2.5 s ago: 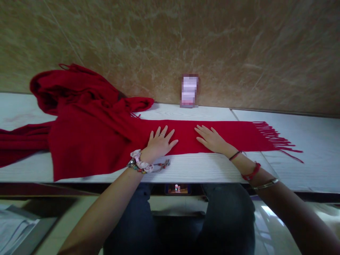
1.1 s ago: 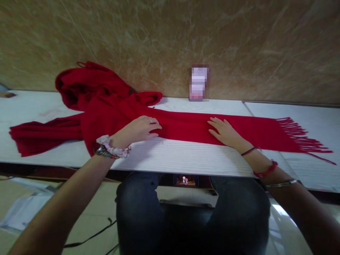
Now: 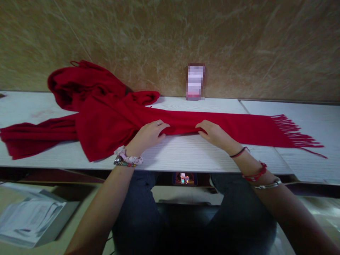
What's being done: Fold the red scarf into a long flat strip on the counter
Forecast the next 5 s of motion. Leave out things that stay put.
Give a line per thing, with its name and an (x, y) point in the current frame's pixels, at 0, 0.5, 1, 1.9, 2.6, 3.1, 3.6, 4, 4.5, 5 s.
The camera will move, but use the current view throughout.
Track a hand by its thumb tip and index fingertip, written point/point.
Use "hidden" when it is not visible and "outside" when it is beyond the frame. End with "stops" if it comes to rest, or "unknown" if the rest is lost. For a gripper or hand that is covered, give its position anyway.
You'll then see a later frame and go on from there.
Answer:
left hand: (165, 133)/(169, 126) (170, 131)/(172, 128) (174, 133)/(177, 131) (171, 135)/(177, 135) (172, 134)/(176, 134) (170, 134)/(178, 133) (176, 141)/(182, 137) (179, 145)/(184, 135) stops
right hand: (199, 131)/(194, 129) (198, 133)/(195, 131) (197, 134)/(195, 136) (196, 138)/(188, 137) (195, 136)/(194, 134) (196, 135)/(196, 138) (194, 140)/(186, 139) (187, 125)/(179, 123) (183, 118)/(177, 115) (178, 114)/(177, 114)

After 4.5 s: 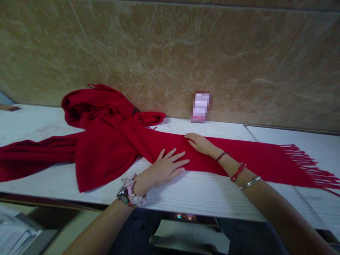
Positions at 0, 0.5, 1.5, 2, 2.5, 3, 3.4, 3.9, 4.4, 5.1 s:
right hand: (189, 141)/(182, 138) (184, 137)/(182, 136) (182, 133)/(181, 135) (184, 134)/(184, 135) (187, 135)/(184, 134) (187, 135)/(186, 134) (192, 136)/(191, 135) (196, 135)/(194, 135) (182, 134)/(181, 133) (180, 132)/(179, 130)

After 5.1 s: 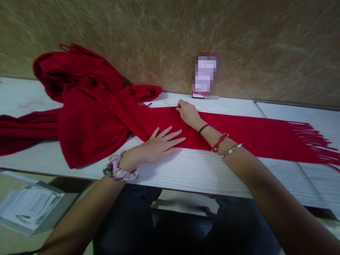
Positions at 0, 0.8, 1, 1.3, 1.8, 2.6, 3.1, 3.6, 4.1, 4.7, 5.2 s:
red fringed scarf: (149, 120) (150, 117) (164, 127) (166, 129) (165, 127) (173, 135) (147, 119) (147, 119) (146, 117) (149, 120) (149, 118)
left hand: (178, 149)/(184, 139) (175, 133)/(182, 129) (178, 107)/(178, 104) (182, 115)/(179, 113) (177, 113)/(173, 112) (181, 114)/(185, 107) (180, 117)/(179, 115) (179, 119)/(174, 115) (185, 124)/(180, 113) (189, 126)/(187, 114) (189, 127)/(185, 114)
right hand: (177, 108)/(177, 107) (183, 111)/(182, 109) (197, 114)/(194, 112) (198, 115)/(194, 113) (200, 113)/(196, 112) (202, 114)/(199, 108) (202, 115)/(199, 111) (201, 115)/(198, 111) (191, 121)/(187, 114) (194, 123)/(190, 114) (239, 123)/(235, 115)

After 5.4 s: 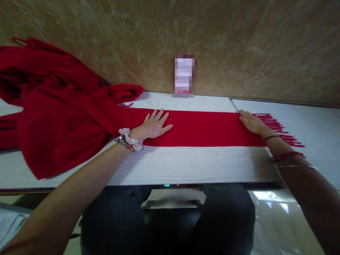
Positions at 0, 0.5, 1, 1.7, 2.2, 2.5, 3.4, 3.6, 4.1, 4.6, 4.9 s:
red fringed scarf: (130, 118) (135, 117) (142, 121) (141, 118) (141, 119) (131, 117) (139, 130) (148, 131) (151, 131) stops
left hand: (172, 125)/(167, 113) (190, 120)/(187, 109) (210, 124)/(210, 116) (222, 116)/(223, 109) (230, 110)/(228, 109) (230, 84)/(234, 80) outside outside (257, 29)/(255, 24) (252, 23)/(252, 19) (260, 16)/(251, 20)
right hand: (241, 117)/(238, 112) (250, 114)/(247, 105) (260, 132)/(254, 123) (240, 144)/(232, 144) (248, 138)/(243, 142) (270, 126)/(255, 120) (246, 63)/(244, 69) (257, 46)/(248, 57) (254, 42)/(252, 42) (260, 90)/(257, 101) (258, 92)/(253, 100)

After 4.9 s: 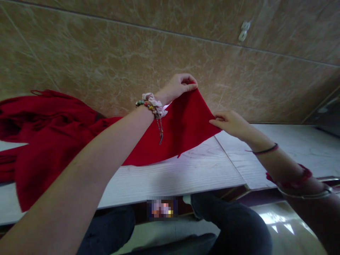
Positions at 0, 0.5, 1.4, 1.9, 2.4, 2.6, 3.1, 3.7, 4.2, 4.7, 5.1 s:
red fringed scarf: (141, 152) (145, 150) (152, 166) (149, 157) (136, 150) (137, 150) (137, 144) (139, 144) (142, 144) (144, 146) (143, 147)
left hand: (198, 86)/(195, 87) (194, 83)/(190, 84) (188, 139)/(184, 132) (133, 172)/(140, 156) (102, 143)/(105, 132) (104, 137)/(107, 132) (182, 149)/(189, 151) (178, 157)/(190, 159) (196, 154)/(203, 148) (204, 161)/(208, 154) (200, 151)/(203, 151)
right hand: (209, 121)/(208, 126) (198, 111)/(199, 111) (219, 141)/(220, 137) (218, 136)/(216, 132) (221, 139)/(219, 135) (219, 138)/(215, 135) (218, 133)/(215, 130) (219, 137)/(218, 131) (219, 153)/(211, 147) (222, 158)/(213, 152) (221, 158)/(214, 150)

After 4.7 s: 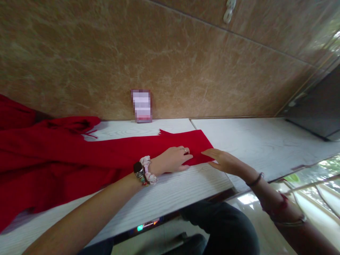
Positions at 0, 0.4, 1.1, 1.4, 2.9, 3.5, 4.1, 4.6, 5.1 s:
red fringed scarf: (112, 156) (110, 157) (110, 156) (110, 155) (102, 155) (101, 153) (105, 157) (106, 155) (109, 155)
left hand: (189, 166)/(193, 157) (184, 154)/(188, 154) (187, 162)/(195, 160) (188, 164)/(196, 160) (167, 138)/(168, 131) (175, 135)/(174, 134) (185, 142)/(185, 145) (179, 140)/(183, 135) (180, 177)/(188, 163)
right hand: (209, 160)/(199, 153) (207, 159)/(200, 151) (220, 160)/(213, 158) (219, 161)/(210, 158) (188, 135)/(187, 134) (191, 137)/(192, 135) (206, 138)/(203, 140) (206, 134)/(204, 134) (197, 160)/(191, 154)

